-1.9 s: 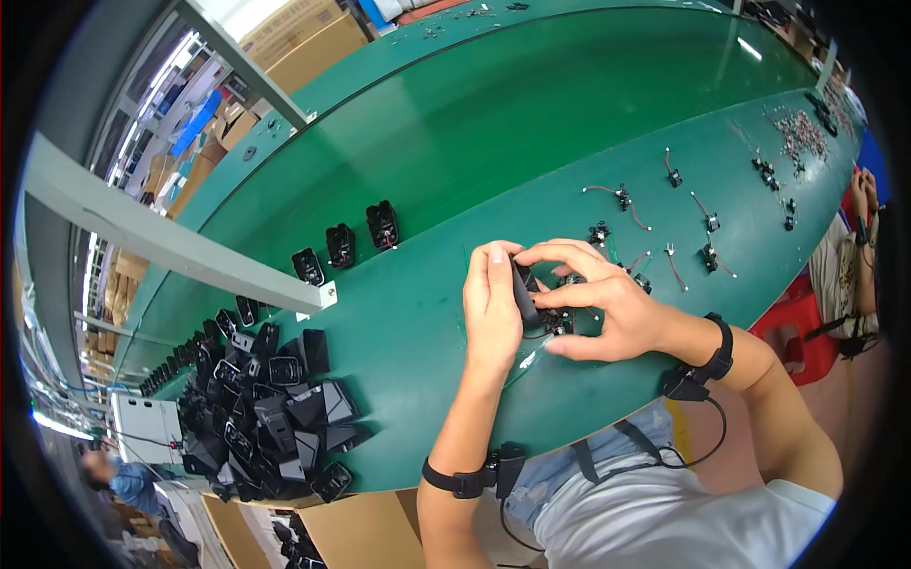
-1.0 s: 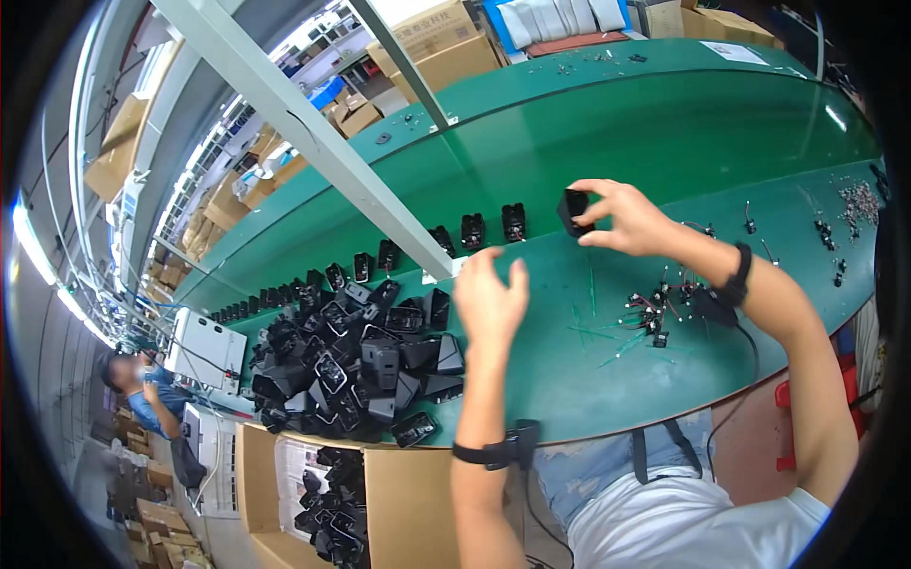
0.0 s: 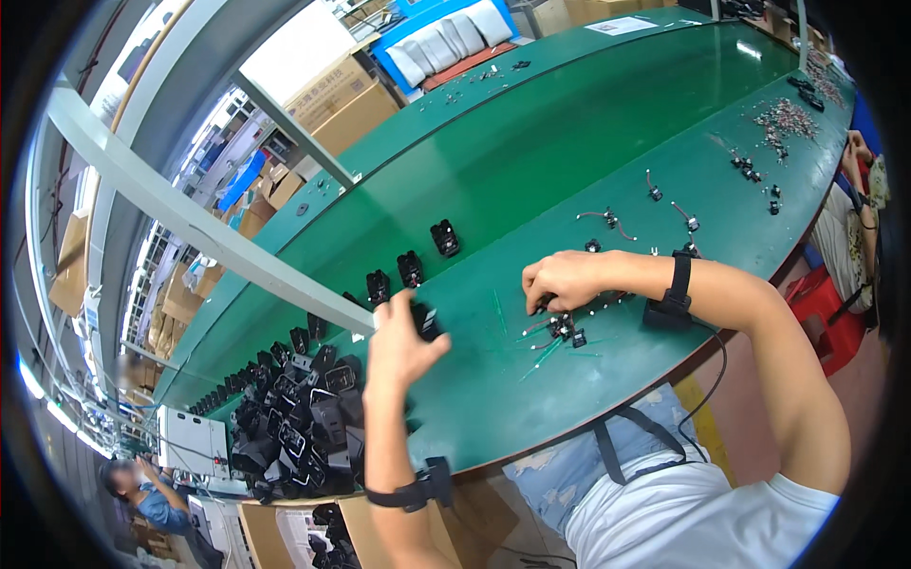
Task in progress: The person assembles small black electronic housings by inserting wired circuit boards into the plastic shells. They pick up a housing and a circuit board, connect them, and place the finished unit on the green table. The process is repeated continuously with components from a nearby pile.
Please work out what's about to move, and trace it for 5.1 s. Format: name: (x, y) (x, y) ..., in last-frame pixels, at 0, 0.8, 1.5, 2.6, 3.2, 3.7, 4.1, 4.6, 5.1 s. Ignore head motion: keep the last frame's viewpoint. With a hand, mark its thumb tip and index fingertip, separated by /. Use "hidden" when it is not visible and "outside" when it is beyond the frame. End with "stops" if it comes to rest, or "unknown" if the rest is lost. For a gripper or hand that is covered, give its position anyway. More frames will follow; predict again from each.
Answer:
black plastic housing: (424, 321) (527, 288) (528, 278) (515, 285) (503, 291) (466, 222) (448, 227) stops
black plastic housing: hidden (384, 402) (384, 402) (384, 402) (384, 402) (404, 381) (421, 361) (446, 334) (493, 284)
small wired circuit board: hidden hidden hidden hidden hidden hidden (555, 327) (533, 318) (551, 302)
left hand: (442, 339)/(406, 292) (555, 322)/(515, 266) (559, 323)/(522, 269) (559, 334)/(525, 279) (549, 316)/(512, 268) (417, 416)/(380, 380) (394, 405)/(372, 383) (469, 341)/(431, 316) (463, 272)/(503, 269)
right hand: (549, 313)/(530, 311) (550, 295)/(543, 287) (547, 311)/(545, 303) (559, 297)/(556, 313) (551, 289)/(543, 309) (480, 243)/(481, 228) (527, 281)/(512, 266) (546, 326)/(532, 310) (557, 304)/(553, 281)

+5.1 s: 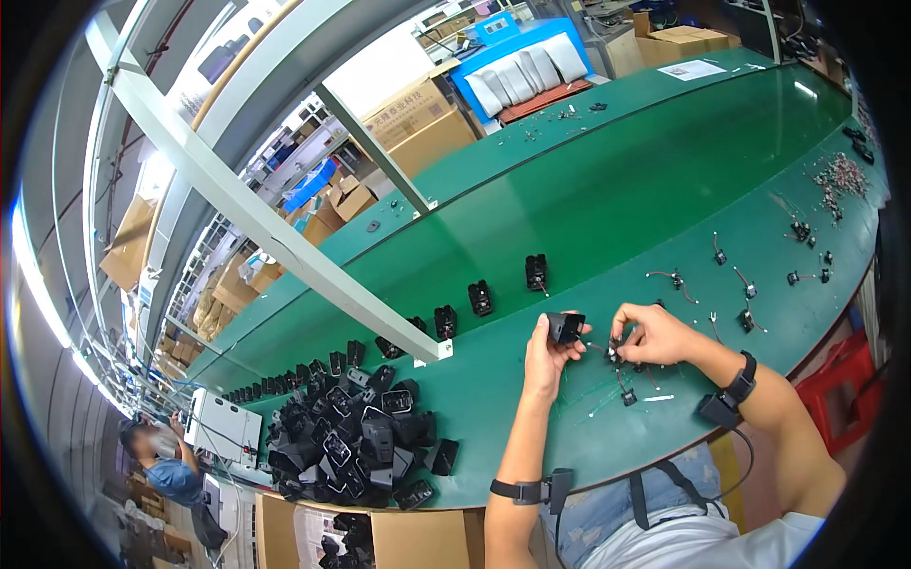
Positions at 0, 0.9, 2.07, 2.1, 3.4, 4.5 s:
black plastic housing: (565, 330) (590, 348) (593, 348) (592, 348) (596, 337) (585, 327)
small wired circuit board: (613, 351) (606, 330) (608, 360) (608, 360) hidden hidden
left hand: (537, 313)/(574, 314) (577, 348)/(596, 317) (562, 335)/(603, 334) (559, 333)/(602, 337) (561, 339)/(578, 336) (546, 349)/(560, 346)
right hand: (619, 355)/(619, 333) (629, 320)/(623, 319) (617, 359)/(616, 350) (616, 359)/(616, 350) (595, 383)/(589, 361) (598, 356)/(591, 344)

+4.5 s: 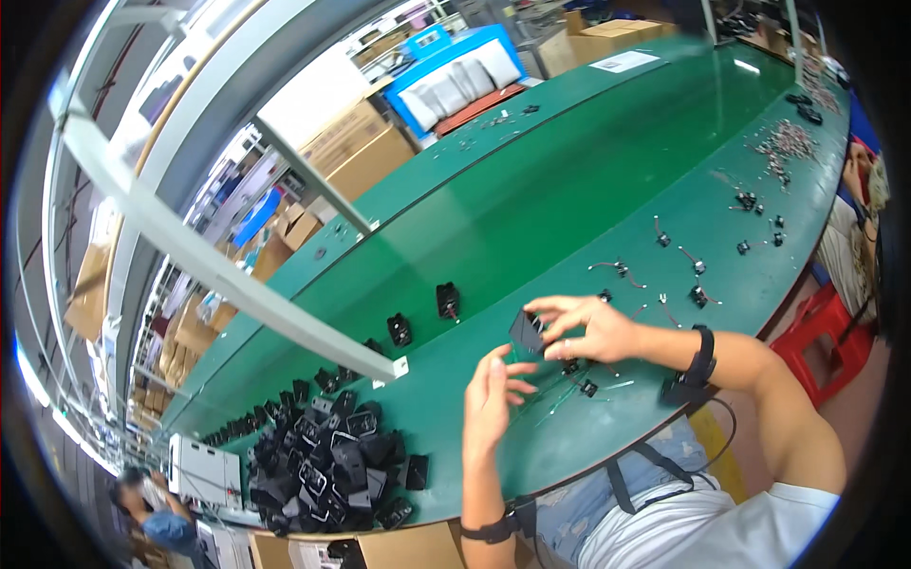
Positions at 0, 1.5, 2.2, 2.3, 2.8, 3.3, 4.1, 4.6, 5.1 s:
black plastic housing: (528, 331) (467, 277) stops
black plastic housing: (416, 472) (536, 358) (532, 358) (538, 362) (543, 363) (545, 360) (543, 346) (550, 348) (542, 343)
small wired circuit board: hidden (565, 360) (561, 348) (560, 342) (561, 346) (562, 348) (559, 353) (559, 359) hidden
left hand: (496, 358)/(512, 352) (523, 350)/(531, 330) (536, 355)/(541, 331) (548, 357)/(550, 336) (567, 361)/(560, 346) (573, 379)/(541, 321) (529, 363)/(547, 339) (535, 363)/(553, 338) (534, 354)/(542, 334)
right hand: (549, 357)/(540, 346) (574, 363)/(563, 348) (568, 355)/(564, 339) (567, 353)/(565, 340) (567, 337)/(560, 337) (573, 341)/(565, 335) (576, 349)/(579, 344) (572, 364)/(574, 360) (567, 376)/(555, 353)

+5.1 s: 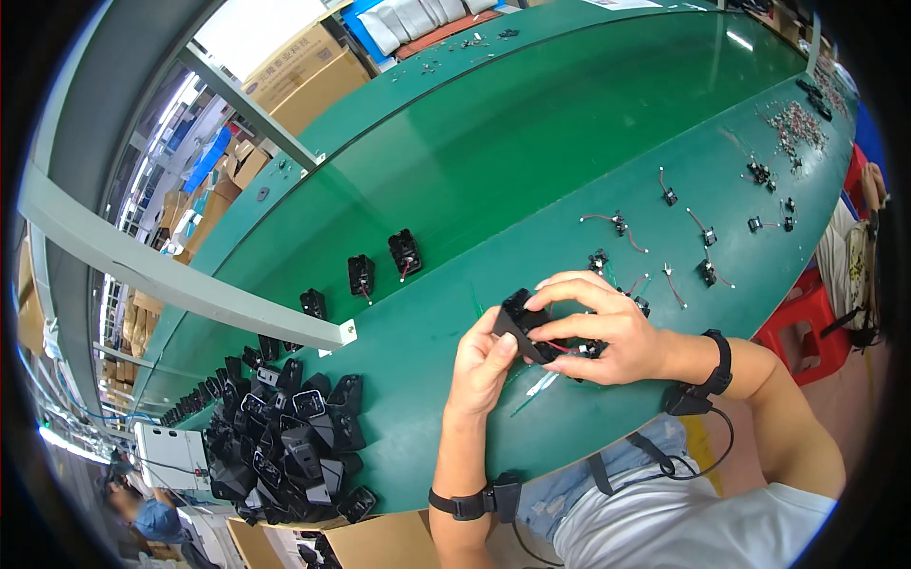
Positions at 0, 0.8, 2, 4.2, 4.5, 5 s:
black plastic housing: (525, 327) (458, 338) (406, 253) stops
black plastic housing: (346, 394) (346, 394) (498, 301) (543, 338) stops
small wired circuit board: hidden hidden (549, 323) (555, 352) stops
left hand: (512, 335)/(521, 303) (443, 307)/(441, 322) (503, 298)/(487, 280) (537, 349)/(543, 308) (538, 349)/(540, 303) (543, 359)/(539, 305)
right hand: (553, 367)/(540, 339) (522, 330)/(512, 307) (558, 330)/(547, 318) (556, 349)/(562, 340) stops

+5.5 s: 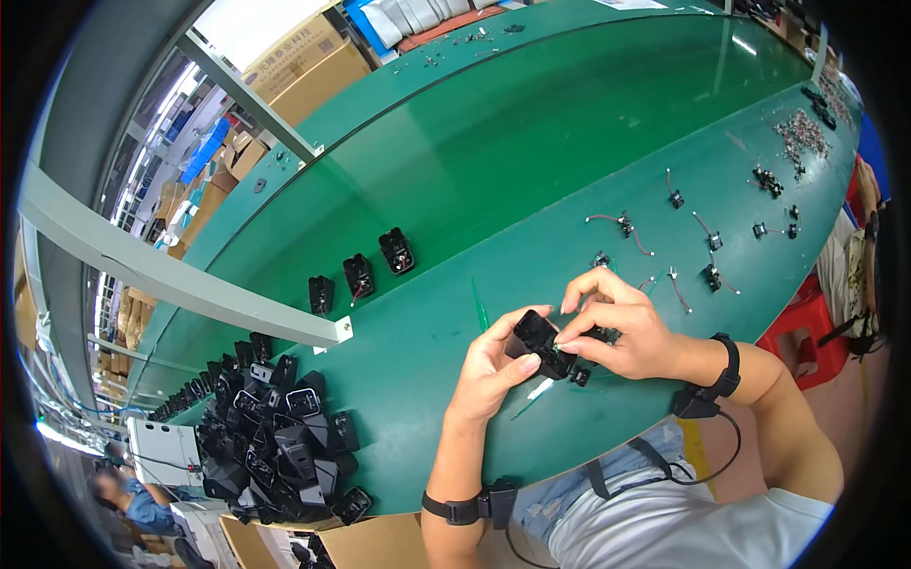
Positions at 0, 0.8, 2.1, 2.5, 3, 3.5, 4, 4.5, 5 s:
black plastic housing: (542, 343) (522, 355) (416, 260) stops
black plastic housing: (343, 431) (343, 431) (359, 411) (486, 330) (508, 346) (527, 368) (515, 365) (535, 358) (535, 353)
small wired circuit board: (579, 376) (579, 376) (579, 376) (567, 350) (548, 311) (549, 354) (550, 338) (556, 348) (549, 353)
left hand: (538, 359)/(540, 308) (544, 322)/(528, 284) (371, 426)/(364, 417) (489, 328)/(475, 326) (531, 335)/(521, 322) (539, 347)/(548, 351) (544, 373)/(526, 331) (557, 371)/(543, 316) (560, 382)/(536, 309)
right hand: (566, 354)/(564, 341) (572, 369)/(564, 342) (479, 262)/(463, 240) (562, 374)/(581, 345) (555, 291)/(556, 288) (564, 357)/(544, 344) (567, 337)/(563, 328) (567, 349)/(573, 341) (568, 356)/(574, 349)

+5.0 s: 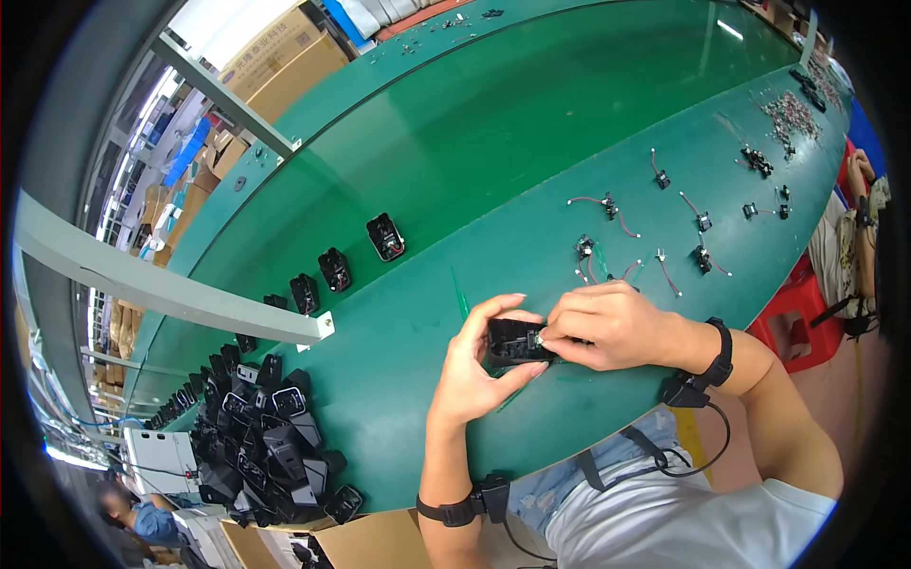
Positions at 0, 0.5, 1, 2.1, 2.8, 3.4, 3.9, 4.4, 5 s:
black plastic housing: (518, 343) (515, 344) (512, 340) (532, 388) (517, 339) (525, 340) (396, 230) (383, 246) (383, 246)
left hand: (546, 372)/(519, 297) (537, 374)/(514, 296) (514, 340)/(511, 286) (537, 431)/(539, 317) (527, 339)/(505, 280) (511, 305)/(510, 274) (399, 295)/(386, 288) (388, 316)/(374, 310) (322, 368)/(301, 360)
right hand: (553, 344)/(559, 337) (553, 352)/(540, 339) (549, 369)/(528, 343) (560, 399)/(548, 395) (553, 375)/(533, 354) (553, 330)/(545, 343) (418, 247)/(408, 230) (497, 283)/(480, 254) (520, 309)/(511, 292)

